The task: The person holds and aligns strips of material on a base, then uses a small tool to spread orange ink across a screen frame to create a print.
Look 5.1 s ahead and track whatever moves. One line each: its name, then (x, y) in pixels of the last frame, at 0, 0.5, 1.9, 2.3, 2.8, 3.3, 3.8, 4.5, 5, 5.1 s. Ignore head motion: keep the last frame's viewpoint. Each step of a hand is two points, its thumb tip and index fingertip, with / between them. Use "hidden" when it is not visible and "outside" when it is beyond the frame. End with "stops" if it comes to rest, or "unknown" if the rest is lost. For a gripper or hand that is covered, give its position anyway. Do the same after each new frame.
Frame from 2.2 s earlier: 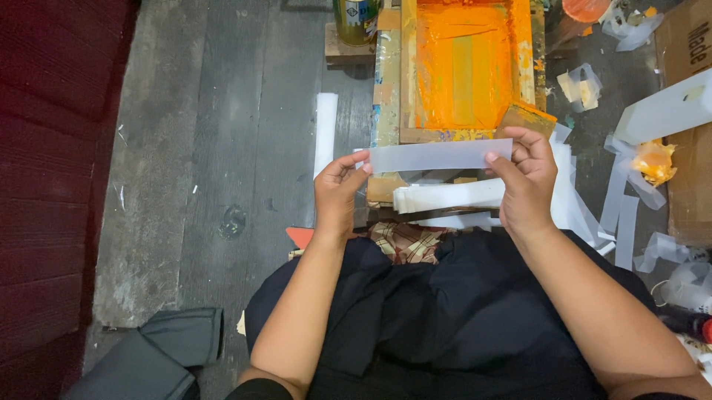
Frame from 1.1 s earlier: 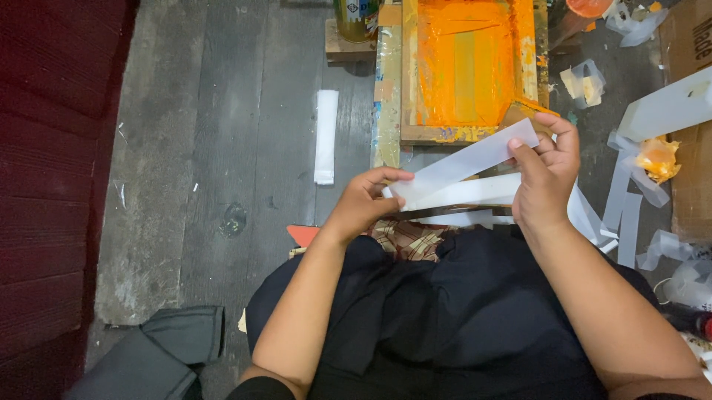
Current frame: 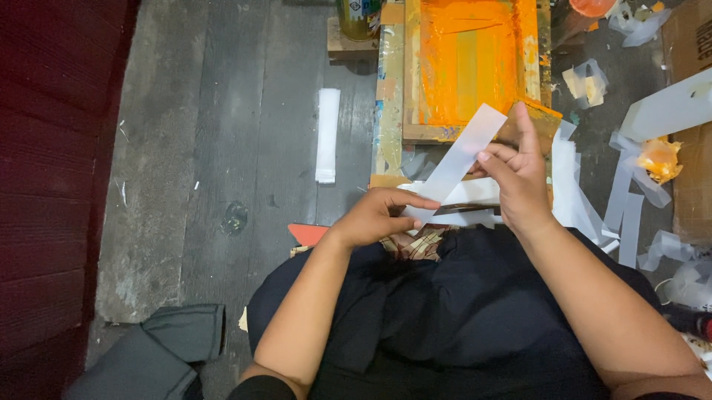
translucent plastic strip: (454, 168) (449, 165) (449, 165) (448, 165) (449, 174) (439, 187) (420, 189) (411, 191) stops
left hand: (420, 228)/(438, 208) (418, 220)/(432, 203) (418, 218)/(432, 201) (417, 217)/(431, 202) (418, 226)/(434, 210) (431, 238)/(453, 220) (424, 233)/(437, 219) (417, 231)/(430, 219) stops
right hand: (482, 157)/(519, 110) (478, 158)/(511, 109) (465, 166)/(483, 122) (464, 167)/(481, 122) (467, 168)/(484, 122) (455, 176)/(473, 129) (444, 188)/(444, 149) (437, 199)/(445, 166) (442, 186)/(445, 159) (449, 175)/(450, 147)

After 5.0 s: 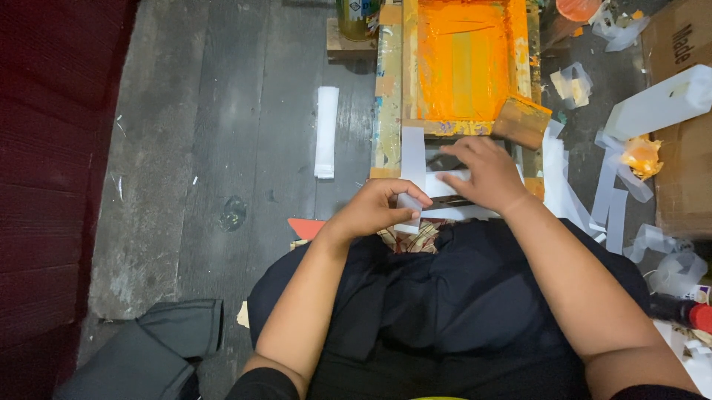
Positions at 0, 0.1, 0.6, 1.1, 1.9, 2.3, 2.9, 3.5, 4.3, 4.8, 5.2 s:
translucent plastic strip: (413, 177) (412, 177) (413, 177) (415, 176) (426, 159) (435, 142) (451, 110) (449, 125) (447, 143) stops
wooden screen frame with orange ink: (465, 61) (465, 61) (465, 61) (469, 56) (479, 46) (496, 13) (499, 19) (494, 30) (475, 52) (466, 64) (462, 60)
small wooden squeegee: (522, 121) (522, 121) (522, 121) (522, 121) (522, 121) (522, 121) (522, 121) (522, 121) (522, 121) (544, 112) (527, 113)
left hand: (419, 217)/(431, 205) (419, 217)/(432, 204) (419, 217)/(431, 205) (421, 216)/(433, 205) (423, 206)/(438, 201) (436, 180)/(444, 157) (473, 144)/(465, 133) (488, 152)/(469, 127) (435, 188)/(426, 161) (421, 229)/(405, 190) (415, 226)/(395, 190)
right hand: (441, 176)/(443, 151) (447, 166)/(448, 140) (449, 156)/(451, 130) (450, 148)/(448, 124) (463, 117)/(487, 93) (477, 60)/(513, 50) (490, 69)/(520, 46) (482, 90)/(509, 63) (461, 126)/(490, 81) (480, 151)/(501, 93) (501, 141)/(496, 101)

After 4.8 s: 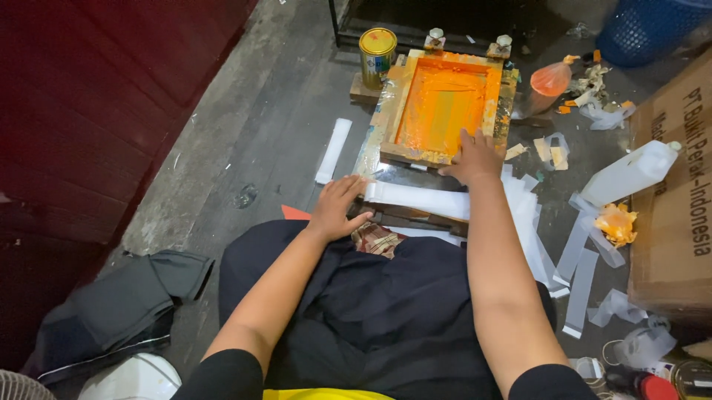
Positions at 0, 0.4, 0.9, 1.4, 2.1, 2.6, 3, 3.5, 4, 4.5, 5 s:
small wooden squeegee: (497, 150) (485, 151) (461, 116) (444, 128) (453, 115) (445, 115) (432, 122) (446, 112) (425, 119) (434, 116) (427, 121)
left hand: (372, 217)/(366, 183) (369, 213)/(360, 184) (379, 220)/(370, 184) (381, 223)/(369, 178) (378, 192)/(370, 179) (391, 179)/(384, 150) (390, 180)/(382, 149) (385, 171)/(375, 145) (380, 162)/(374, 141) (382, 172)/(375, 146) (382, 165)/(375, 143)
right hand: (439, 171)/(461, 129) (458, 166)/(458, 135) (475, 127)/(463, 128) (445, 141)/(435, 118) (452, 129)/(444, 120) (448, 125)/(444, 107) (444, 133)/(432, 121) (450, 122)/(446, 109) (430, 134)/(426, 110) (444, 126)/(443, 128) (432, 135)/(431, 113)

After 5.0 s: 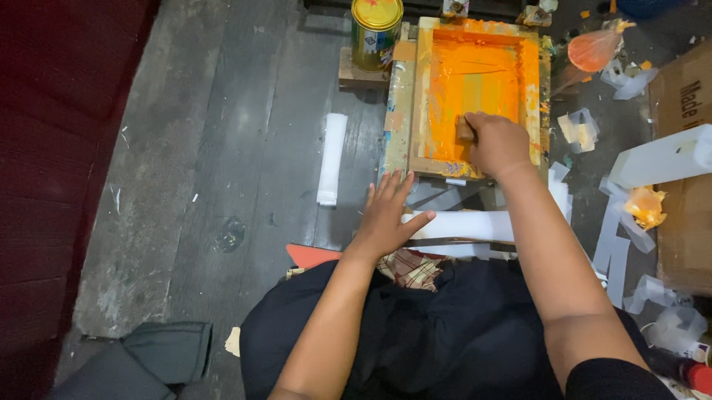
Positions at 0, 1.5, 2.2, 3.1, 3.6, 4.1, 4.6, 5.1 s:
right hand: (474, 147)/(468, 115) (488, 142)/(485, 136) (484, 151)/(478, 138) (490, 152)/(483, 134) (494, 134)/(488, 123) (486, 149)/(480, 134) (487, 136)/(486, 127) (485, 157)/(475, 138)

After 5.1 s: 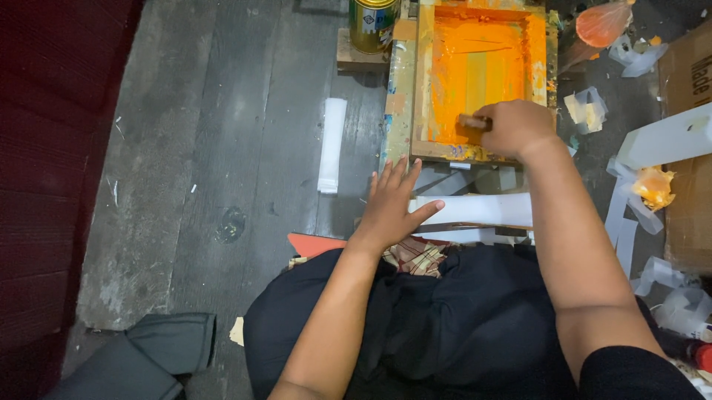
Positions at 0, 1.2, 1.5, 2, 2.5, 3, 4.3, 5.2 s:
small wooden squeegee: (475, 122) (474, 119) (470, 119) (476, 111) (476, 135) (469, 109) (529, 157) (545, 131)
left hand: (443, 203)/(419, 164) (444, 204)/(419, 164) (445, 205)/(419, 164) (445, 204)/(420, 164) (444, 204)/(419, 164) (443, 207)/(419, 167) (444, 259)/(418, 212) (428, 219)/(411, 198)
right hand: (490, 138)/(479, 119) (490, 128)/(481, 119) (484, 137)/(475, 110) (492, 123)/(487, 111) (491, 139)/(493, 142) (481, 126)/(478, 96) (530, 177)/(532, 147) (519, 173)/(536, 139)

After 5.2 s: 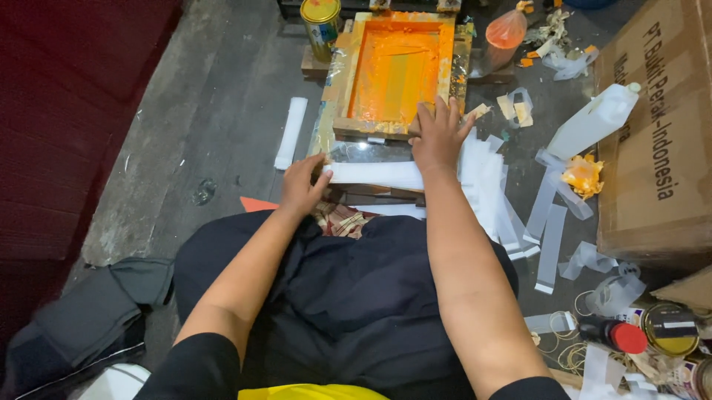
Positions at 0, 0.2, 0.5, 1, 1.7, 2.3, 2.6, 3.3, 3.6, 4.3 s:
translucent plastic strip: (376, 140) (376, 140) (376, 140) (376, 118) (328, 130) (325, 133) (338, 119) (350, 128) stops
wooden screen frame with orange ink: (396, 76) (397, 68) (397, 54) (400, 49) (393, 70) (372, 59) stops
left hand: (332, 171)/(324, 157) (344, 156)/(335, 142) (381, 144)/(376, 118) (353, 138)/(359, 134) (294, 132)/(303, 123) (296, 137)/(304, 137) (287, 130)/(299, 136) (310, 145)/(316, 152) (310, 146)/(318, 154) (304, 147)/(308, 144)
right hand: (414, 139)/(419, 107) (414, 128)/(425, 93) (418, 104)/(450, 64) (418, 97)/(454, 56) (413, 136)/(426, 97) (326, 138)/(331, 121) (342, 142)/(342, 131) (333, 118)/(340, 112) (369, 102)/(373, 97) (385, 108)/(382, 99)

